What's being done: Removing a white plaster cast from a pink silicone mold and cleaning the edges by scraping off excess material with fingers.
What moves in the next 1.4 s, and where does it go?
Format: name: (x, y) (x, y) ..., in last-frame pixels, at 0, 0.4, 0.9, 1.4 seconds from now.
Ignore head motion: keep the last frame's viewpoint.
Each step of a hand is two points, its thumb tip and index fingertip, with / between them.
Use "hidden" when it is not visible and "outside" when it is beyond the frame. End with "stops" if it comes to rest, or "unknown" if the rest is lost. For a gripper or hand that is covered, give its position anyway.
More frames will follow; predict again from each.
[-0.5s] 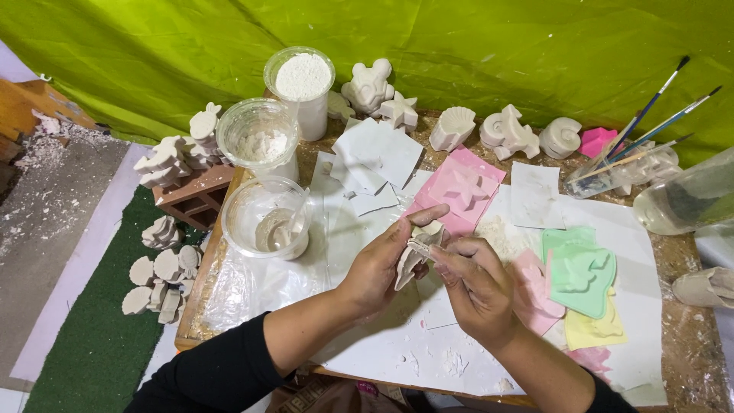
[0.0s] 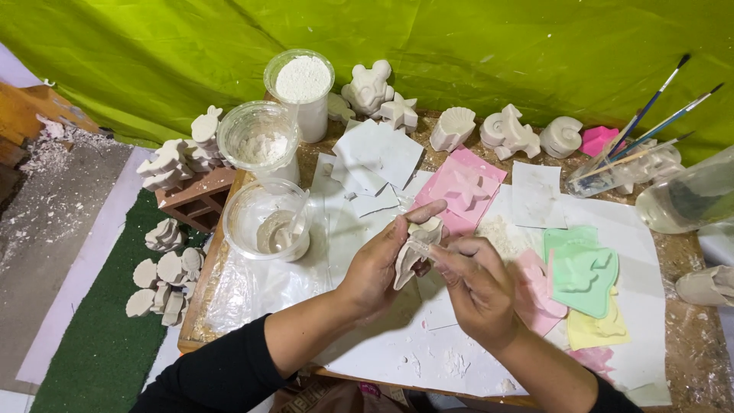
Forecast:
right hand: (444, 265)/(436, 247) (444, 264)/(435, 248) (441, 268)/(431, 251) (435, 271)/(421, 258)

